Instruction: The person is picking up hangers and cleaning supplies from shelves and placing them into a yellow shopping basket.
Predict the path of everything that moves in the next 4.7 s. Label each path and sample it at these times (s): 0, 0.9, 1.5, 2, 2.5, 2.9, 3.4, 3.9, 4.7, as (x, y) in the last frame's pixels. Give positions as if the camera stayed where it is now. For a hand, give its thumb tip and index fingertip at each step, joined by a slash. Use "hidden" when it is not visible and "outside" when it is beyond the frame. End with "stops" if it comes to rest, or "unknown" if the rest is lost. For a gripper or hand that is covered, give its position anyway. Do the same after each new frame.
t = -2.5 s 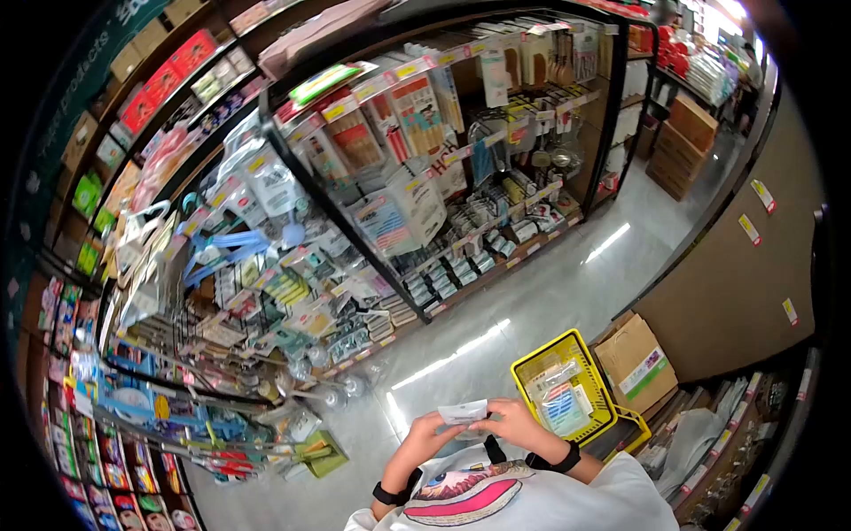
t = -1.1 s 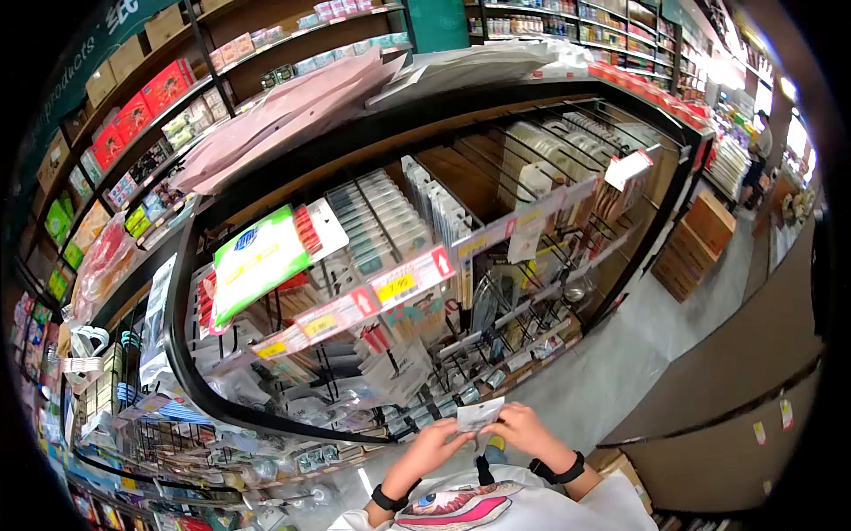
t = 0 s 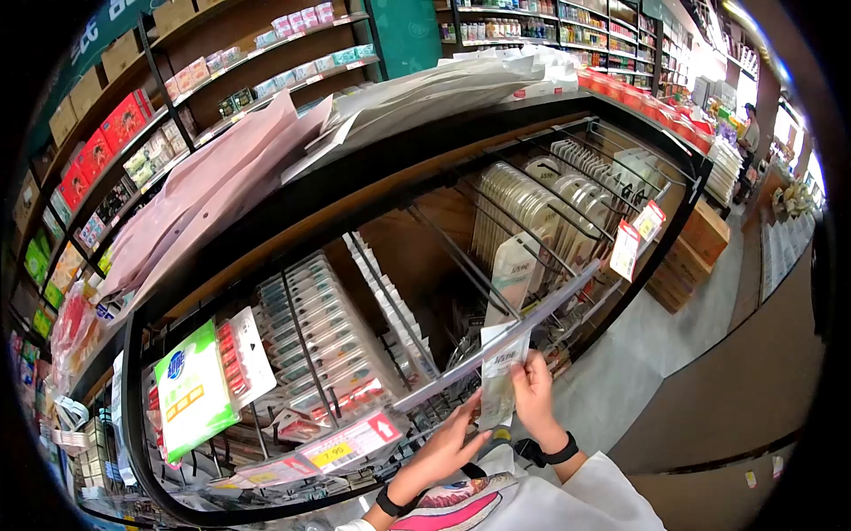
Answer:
slim white brush packet: (501, 381) (492, 364) (483, 357) (488, 356) (482, 348) (480, 354) (470, 346) (442, 296) (421, 268)
left hand: (488, 433)/(473, 390) (494, 412)/(463, 382) (493, 395)/(463, 367) (497, 397)/(460, 369) (499, 390)/(464, 365) (499, 402)/(457, 372) (501, 390)/(461, 367) (479, 363)/(457, 333) (467, 336)/(439, 316)
right hand: (514, 362)/(513, 361) (503, 363)/(501, 346) (494, 345)/(493, 332) (497, 357)/(498, 339) (492, 347)/(497, 325) (497, 362)/(501, 334) (503, 371)/(500, 358) (473, 336)/(465, 313) (452, 322)/(445, 295)

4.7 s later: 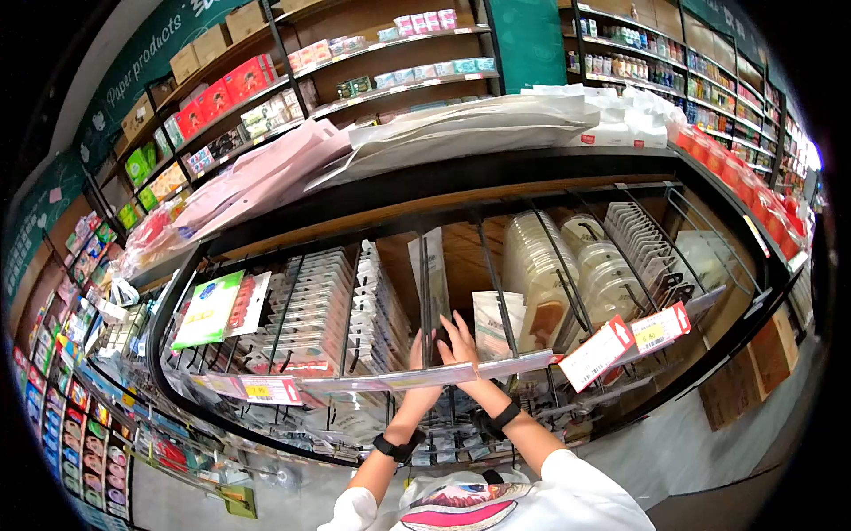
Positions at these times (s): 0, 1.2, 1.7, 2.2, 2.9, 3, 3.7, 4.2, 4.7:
left hand: (449, 357)/(430, 329) outside outside outside outside outside unknown
right hand: (442, 339)/(443, 313) (323, 522)/(328, 526) (266, 526)/(271, 528) outside outside outside outside outside outside

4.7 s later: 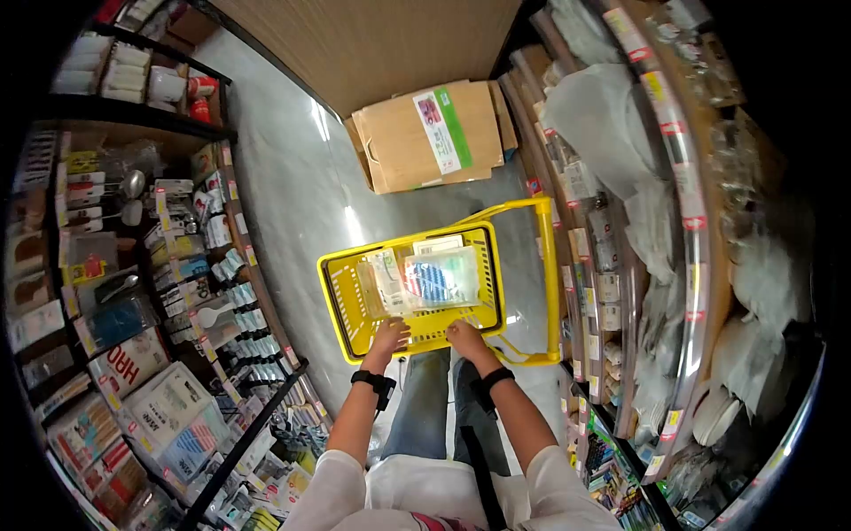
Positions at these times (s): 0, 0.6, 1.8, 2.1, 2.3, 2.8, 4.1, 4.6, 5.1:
slim white brush packet: (388, 281) (388, 278) (516, 457) outside outside outside outside (161, 514) (158, 514)
left hand: (402, 319)/(403, 317) (392, 290)/(382, 283) (547, 435)/(497, 393) (498, 507)/(473, 490) outside outside outside (174, 521)/(171, 510) (170, 525)/(165, 515)
right hand: (445, 327)/(450, 325) (404, 289)/(410, 270) (539, 465)/(537, 458) outside outside outside outside (199, 517)/(193, 506) (191, 510)/(184, 499)

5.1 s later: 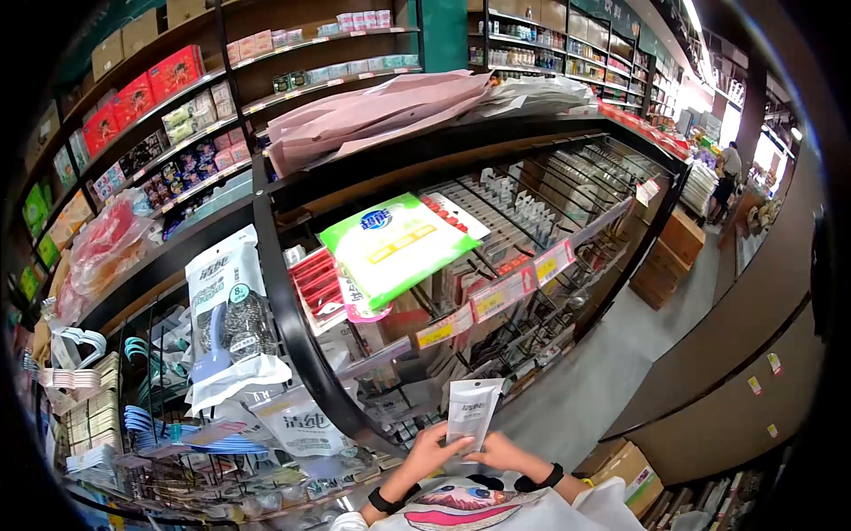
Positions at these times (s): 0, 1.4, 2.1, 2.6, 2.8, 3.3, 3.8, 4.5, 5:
slim white brush packet: (469, 417) (549, 299) (571, 276) (577, 248) (579, 242) (582, 238) (581, 239) (544, 240) (511, 221)
left hand: (469, 437)/(466, 425) (559, 319)/(547, 316) (573, 300)/(563, 297) (574, 246)/(565, 240) (576, 240)/(573, 236) (579, 237)/(578, 237) (579, 236)/(577, 238) (548, 213)/(544, 215) (567, 261)/(548, 245)
right hand: (465, 455)/(462, 442) (558, 323)/(548, 315) (579, 254)/(576, 256) (589, 236)/(581, 232) (590, 232)/(583, 229) (589, 229)/(586, 230) (590, 229)/(586, 231) (549, 255)/(544, 249) (525, 228)/(520, 230)

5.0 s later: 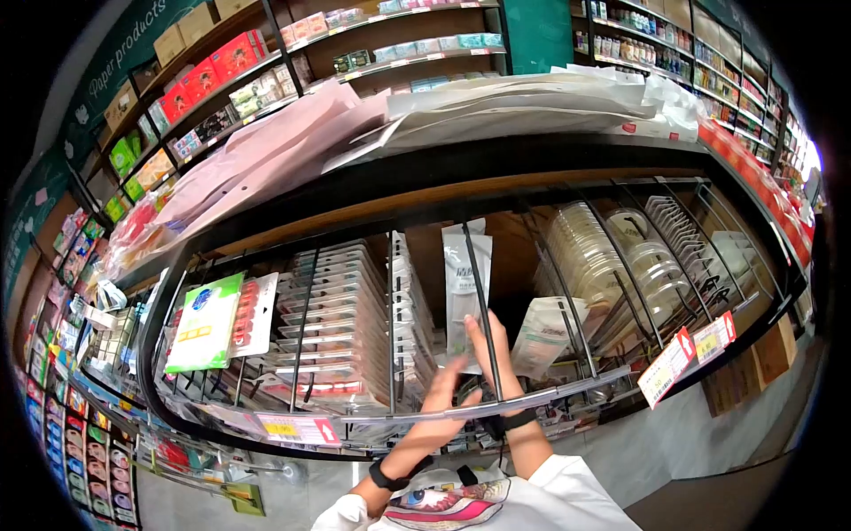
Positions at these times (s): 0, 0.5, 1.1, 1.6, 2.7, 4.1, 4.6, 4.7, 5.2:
slim white brush packet: (467, 295) (465, 271) hidden hidden hidden hidden hidden hidden hidden
left hand: (477, 397)/(465, 361) (392, 475)/(397, 457) (287, 503)/(292, 483) outside outside outside outside outside outside
right hand: (470, 315)/(470, 313) (475, 313)/(481, 309) (433, 455)/(425, 471) (234, 500)/(239, 506) outside outside outside outside outside

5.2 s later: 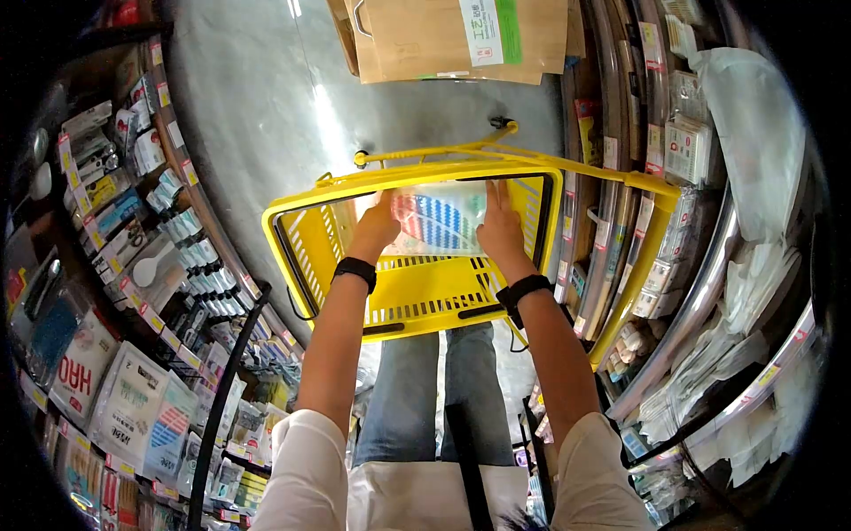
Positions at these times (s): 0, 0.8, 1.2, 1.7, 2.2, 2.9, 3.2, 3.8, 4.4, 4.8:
striped cleaning cloth package: (431, 219) (428, 277) (446, 422) outside outside outside outside outside stops
left hand: (390, 213)/(389, 183) (411, 311)/(408, 295) (475, 483)/(478, 483) outside outside outside outside outside outside outside
right hand: (490, 216)/(492, 179) (500, 302)/(504, 298) (501, 444)/(517, 427) outside outside outside outside outside outside outside

